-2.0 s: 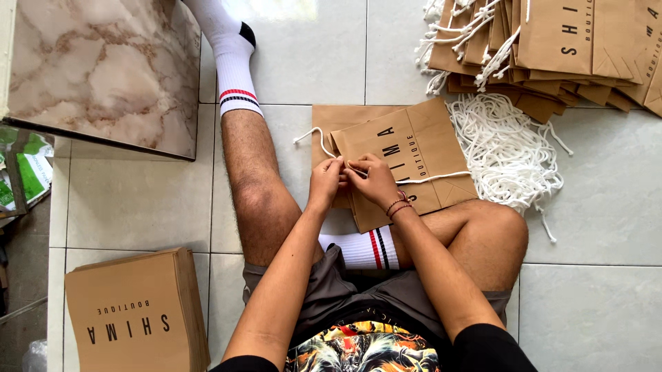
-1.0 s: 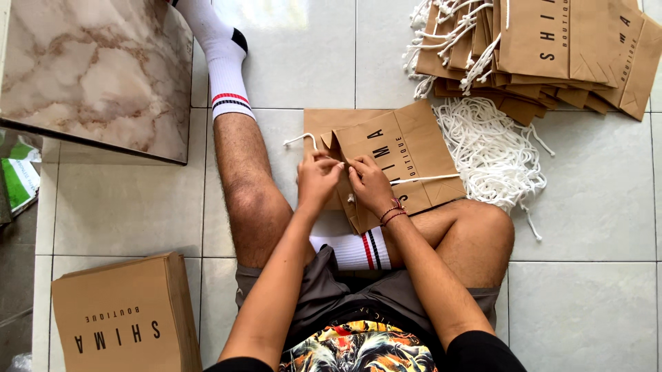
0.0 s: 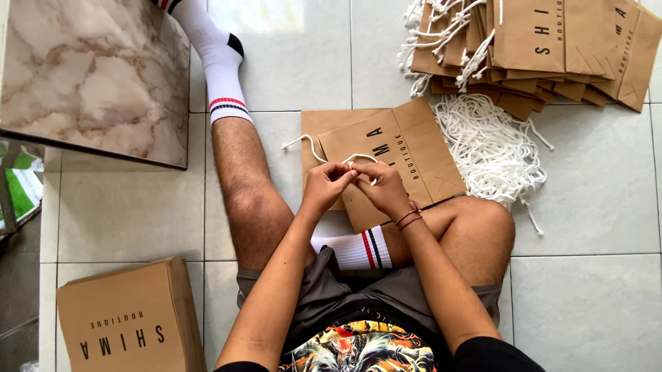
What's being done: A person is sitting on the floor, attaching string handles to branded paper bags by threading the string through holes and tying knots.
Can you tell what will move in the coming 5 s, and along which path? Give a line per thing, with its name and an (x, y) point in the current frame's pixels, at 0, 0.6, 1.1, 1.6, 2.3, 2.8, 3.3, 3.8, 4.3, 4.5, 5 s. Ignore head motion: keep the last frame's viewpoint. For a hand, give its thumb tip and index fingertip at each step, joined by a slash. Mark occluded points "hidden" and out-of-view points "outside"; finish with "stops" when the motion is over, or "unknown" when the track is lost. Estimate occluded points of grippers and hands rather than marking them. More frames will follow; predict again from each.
white string handle: (362, 156) (361, 155) (356, 155) (345, 159) (375, 144) (371, 165) (370, 164) (369, 163) (369, 162) (370, 163) (374, 160)
left hand: (356, 173)/(354, 171) (352, 175)/(353, 170) (355, 175)/(355, 171) (344, 168)/(343, 163) (336, 163)/(323, 138) (354, 181)/(354, 176) (354, 189)/(349, 175) (338, 192)/(334, 188) (342, 188)/(342, 188) (343, 190)/(342, 186) (345, 194)/(340, 194)
right hand: (350, 179)/(347, 163) (356, 169)/(355, 166) (362, 167)/(360, 169) (342, 176)/(350, 155) (399, 161)/(402, 151) (374, 181)/(375, 181) (360, 193)/(360, 187) (351, 191)/(352, 191) (347, 193)/(345, 192) (350, 193)/(344, 189) (357, 193)/(350, 177)

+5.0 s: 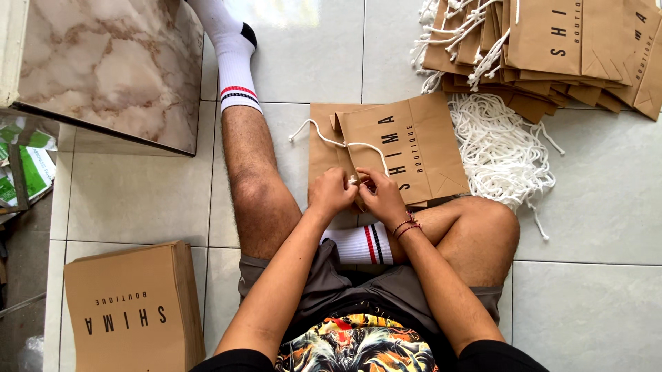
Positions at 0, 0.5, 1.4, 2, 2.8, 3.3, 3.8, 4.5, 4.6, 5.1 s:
brown SHIMA paper bag: (400, 152) (410, 146) (409, 149) (409, 149) (409, 149) (405, 151) (397, 157) (402, 149) (401, 148) (388, 144)
white string handle: (381, 154) (351, 177) (362, 174) (369, 168) (370, 173) (354, 191) (345, 207) (359, 200) (359, 199) (348, 198)
left hand: (350, 186)/(344, 187) (307, 142)/(315, 145) (364, 185)/(364, 185) (374, 174)/(375, 173) (374, 181)/(373, 178) (347, 178)/(342, 161) (343, 165)/(336, 165) (350, 186)/(355, 182) (352, 184)/(357, 177) (340, 176)/(343, 166)
right hand: (361, 186)/(355, 170) (362, 190)/(356, 176) (363, 190)/(362, 180) (379, 177)/(376, 170) (381, 175)/(379, 174) (372, 188)/(362, 172) (363, 198)/(355, 188) (365, 190)/(367, 188) (365, 186)/(366, 183) (347, 214)/(348, 211)

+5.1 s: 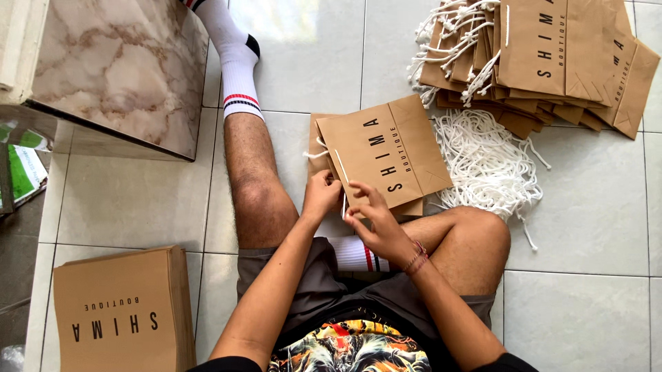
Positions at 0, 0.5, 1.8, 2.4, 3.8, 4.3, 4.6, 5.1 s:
brown SHIMA paper bag: (384, 153) (404, 158) (614, 26) stops
small stack of brown paper bags: (319, 150) (319, 150) (380, 162) (368, 174) (384, 175) (337, 140) stops
left hand: (338, 183)/(340, 174) (332, 169)/(342, 172) (319, 171)/(309, 151) (327, 175)/(307, 153) (344, 183)/(317, 164) (339, 187)/(315, 163) (337, 186)/(326, 163) (343, 199)/(330, 177)
right hand: (346, 219)/(347, 217) (397, 205)/(406, 193) (422, 177)/(430, 156) (372, 188)/(374, 157) (434, 171)/(434, 170) (448, 165)/(448, 159) (426, 164)/(423, 158) (407, 176)/(405, 171)

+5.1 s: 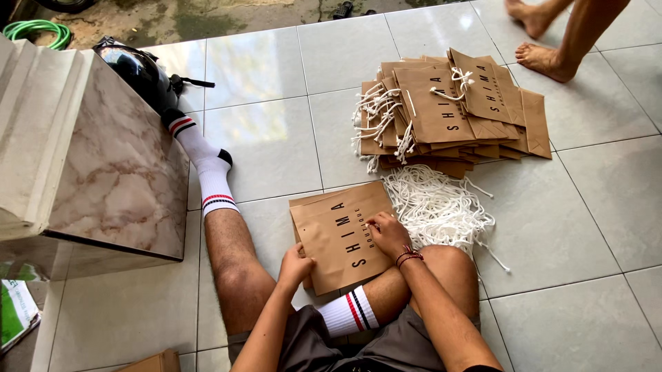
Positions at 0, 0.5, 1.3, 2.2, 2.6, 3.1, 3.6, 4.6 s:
brown SHIMA paper bag: (349, 237) (357, 238) (356, 235) (356, 235) (355, 231) (357, 229) (361, 231) (364, 230)
white string handle: hidden (392, 232) (386, 241) (384, 245) (387, 249) (378, 236) (372, 239) (320, 228)
left hand: (320, 261)/(307, 244) (322, 262)/(313, 252) (335, 251)/(333, 246) (326, 252)/(322, 244) (313, 244)/(302, 235) (319, 243)/(312, 227) (317, 231)/(318, 228) (277, 226)/(285, 225)
right hand: (370, 227)/(367, 224) (354, 231)/(350, 230) (333, 255)/(331, 249) (333, 249)/(334, 249) (330, 244)/(332, 245) (322, 228)/(322, 229) (324, 240)/(318, 231) (333, 241)/(326, 228)

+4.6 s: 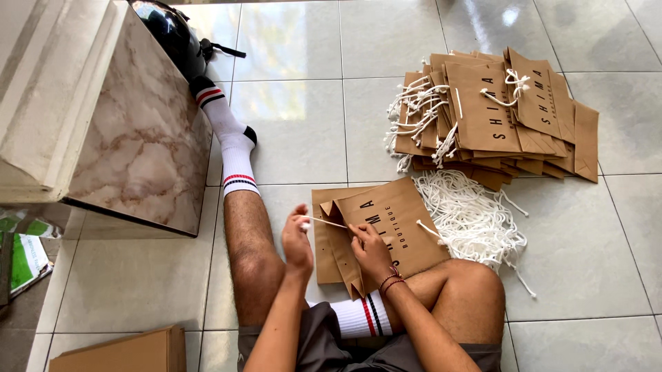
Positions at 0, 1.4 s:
left hand: (301, 219)/(310, 220) (353, 239)/(351, 244)
right hand: (356, 241)/(349, 226) (354, 246)/(350, 242)

